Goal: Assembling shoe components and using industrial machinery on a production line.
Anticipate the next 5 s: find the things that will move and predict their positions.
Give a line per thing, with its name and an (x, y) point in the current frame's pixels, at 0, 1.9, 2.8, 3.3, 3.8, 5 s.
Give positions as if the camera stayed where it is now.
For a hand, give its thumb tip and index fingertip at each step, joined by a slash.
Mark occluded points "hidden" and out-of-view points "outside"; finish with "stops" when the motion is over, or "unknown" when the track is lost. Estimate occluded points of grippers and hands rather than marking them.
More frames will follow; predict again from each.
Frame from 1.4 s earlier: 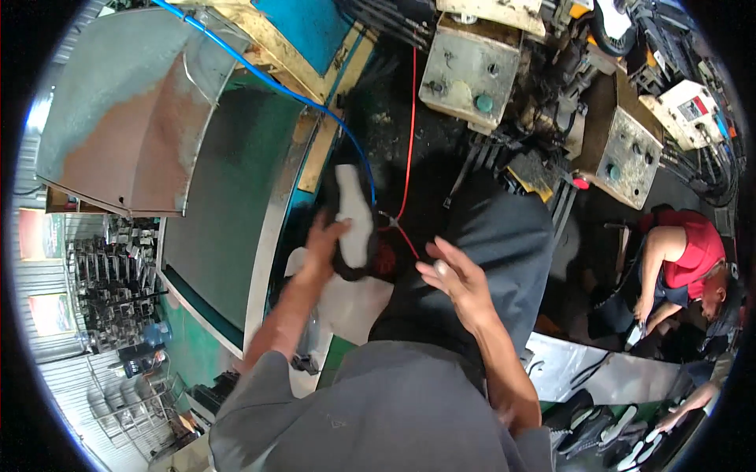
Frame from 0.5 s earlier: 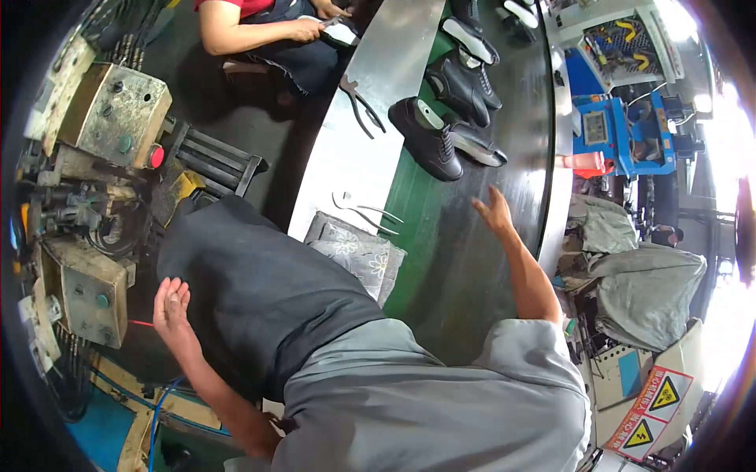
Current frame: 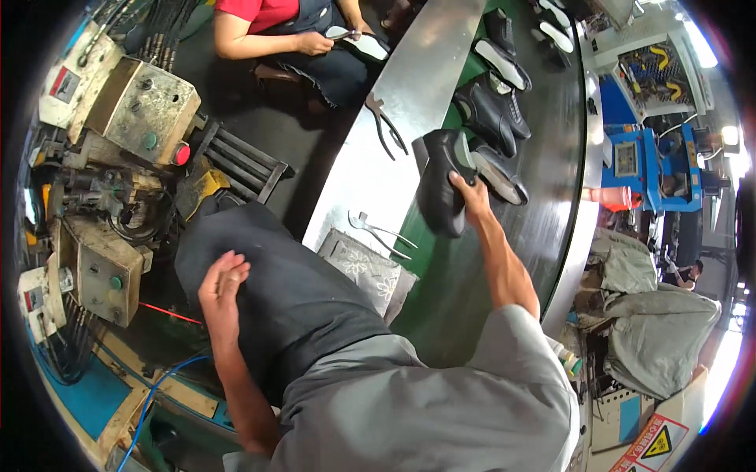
black shoe with white insole: hidden hidden (55, 293) (105, 367) (96, 345) (128, 336)
black shoe with white insole: (444, 181) (238, 278) (46, 224) (47, 221) (39, 211) hidden
left hand: (234, 269)/(232, 249) (201, 239)/(204, 238) (65, 314)/(66, 275) (132, 392)/(129, 348) (122, 367)/(125, 327) (150, 343)/(138, 315)
right hand: (455, 173)/(457, 169) (298, 324)/(262, 305) (94, 257)/(61, 239) (87, 255)/(58, 236) (72, 241)/(47, 226) (145, 306)/(150, 292)

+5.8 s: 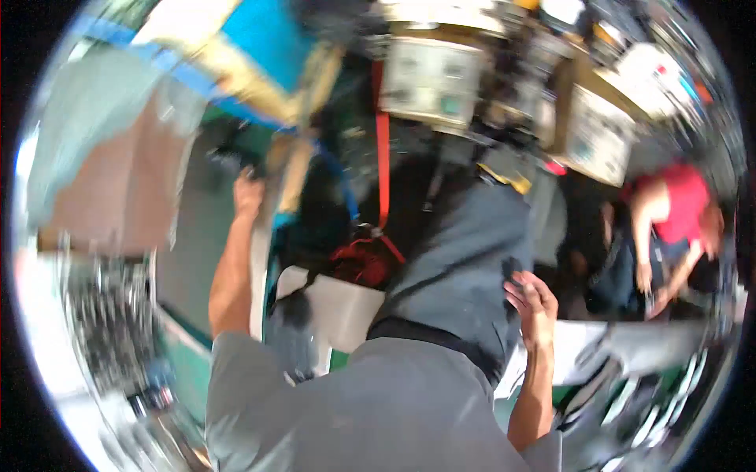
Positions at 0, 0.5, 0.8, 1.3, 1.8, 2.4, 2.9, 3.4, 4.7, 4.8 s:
black shoe with white insole: (555, 419) (555, 419) (558, 416) (588, 382) (533, 307) (523, 313) (524, 313) (523, 318) (536, 303) (532, 299)
left hand: (258, 180)/(247, 167) (440, 192)/(442, 178) (481, 214)/(484, 197) (551, 363)/(569, 331) (504, 278)/(510, 246) (513, 249)/(520, 241) (514, 248)/(519, 242) (521, 268)/(534, 252) (518, 242)/(526, 236) (517, 237)/(525, 236)
right hand: (526, 281)/(520, 272) (512, 440)/(526, 443) (516, 421)/(542, 421) (551, 370)/(546, 357) (530, 310)/(514, 303) (525, 287)/(539, 268) (518, 278)/(537, 259) (509, 283)/(535, 259) (469, 338)/(484, 313) (467, 339)/(481, 314)

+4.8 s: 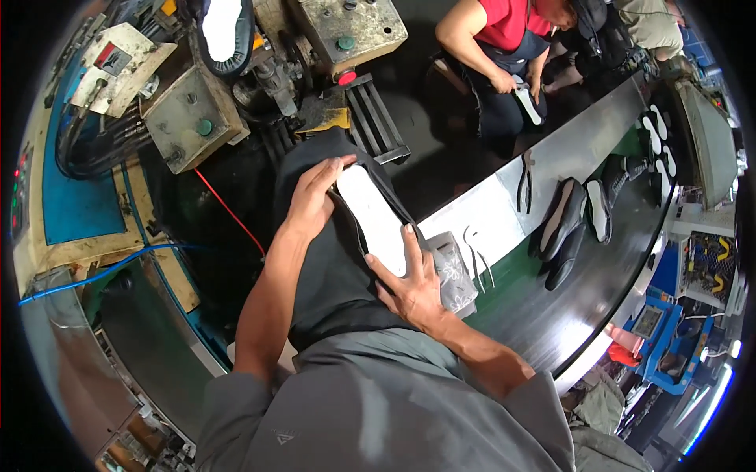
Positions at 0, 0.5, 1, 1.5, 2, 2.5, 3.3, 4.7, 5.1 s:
black shoe with white insole: (223, 31) (223, 31) (219, 42) (178, 215) (210, 232) (247, 198) (244, 133) hidden (140, 297)
black shoe with white insole: (373, 219) (353, 173) outside outside outside outside hidden hidden hidden
left hand: (345, 168)/(354, 159) (255, 121)/(260, 111) (177, 51)/(202, 40) (148, 242)/(186, 202) (181, 250)/(219, 221) (222, 215)/(246, 193) (224, 158)/(232, 134) (183, 237)/(183, 226) (266, 194)/(269, 181)
right hand: (386, 288)/(370, 260) (385, 261)/(373, 224) (292, 97)/(270, 39) (230, 54)/(215, 17) (218, 66)/(211, 22) (207, 29)/outside (193, 18)/outside (440, 213)/(440, 203) (524, 279)/(540, 283)

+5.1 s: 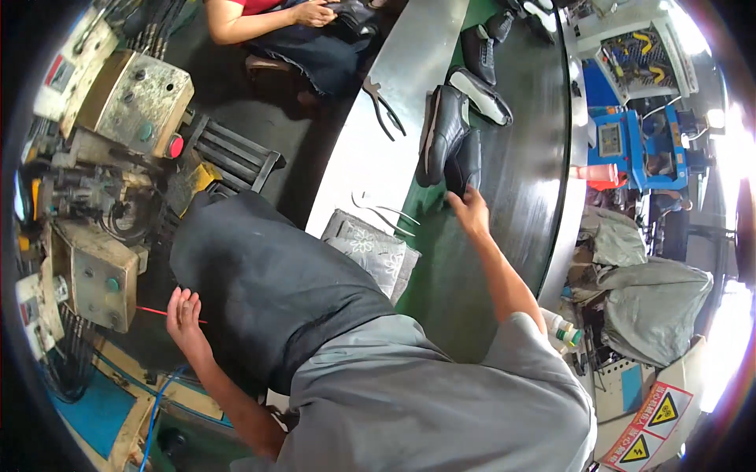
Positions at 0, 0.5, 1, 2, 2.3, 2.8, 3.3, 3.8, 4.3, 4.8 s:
black shoe with white insole: hidden hidden (29, 238) (29, 238) (29, 238) (29, 238) (29, 238) (29, 238) hidden (53, 351)
black shoe with white insole: (443, 130) (454, 127) (252, 268) (241, 305) (244, 297) (252, 257) (250, 261) (233, 250) (115, 216) hidden
left hand: (182, 302)/(178, 288) (214, 259)/(212, 241) (208, 198)/(206, 183) (211, 249)/(211, 233) (216, 241)/(215, 226) (200, 229)/(201, 216) (191, 243)/(191, 230) (169, 248)/(178, 234) (50, 222)/(62, 201) (98, 372)/(91, 323)
right hand: (448, 194)/(469, 184) (444, 140)/(463, 130) (299, 273)/(301, 225) (230, 271)/(227, 227) (236, 243)/(235, 221) (305, 308)/(264, 291) (302, 308)/(265, 300) (297, 304)/(262, 282) (240, 255)/(201, 219) (74, 234)/(45, 221)

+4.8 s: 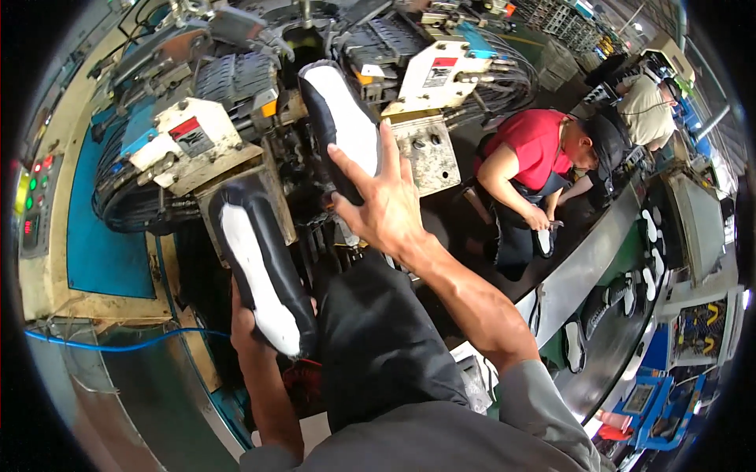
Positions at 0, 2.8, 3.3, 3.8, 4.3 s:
black shoe with white insole: (343, 122) hidden (342, 192) stops
black shoe with white insole: (543, 381) (543, 381) (543, 381) (551, 394) (495, 353)
left hand: (237, 310)/(256, 260) (201, 341)/(199, 331) (357, 317)/(358, 301) (411, 338)/(409, 323) (482, 308)/(487, 306)
right hand: (343, 203)/(332, 153) (440, 339)/(438, 327) (508, 404)/(518, 412) (532, 405)/(531, 400) (489, 368)/(489, 338)

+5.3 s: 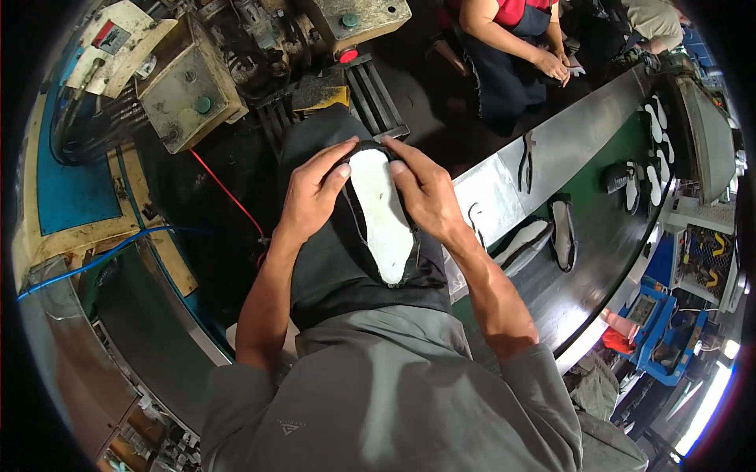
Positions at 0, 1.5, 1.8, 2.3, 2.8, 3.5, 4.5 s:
black shoe with white insole: (227, 3) (227, 3) (227, 3) (227, 3) (227, 3) outside (204, 173)
black shoe with white insole: (380, 214) (388, 220) (384, 219) (384, 204) (384, 188) (385, 68) outside
left hand: (347, 165)/(353, 140) (371, 165)/(372, 146) (365, 157)/(382, 147) (374, 227)/(368, 186) (364, 145)/(368, 125) outside (186, 206)/(227, 180)
right hand: (393, 166)/(392, 142) (373, 180)/(386, 148) (371, 179)/(383, 152) (393, 261)/(413, 203) (383, 258)/(373, 222) (379, 155)/(375, 101) (218, 40)/outside

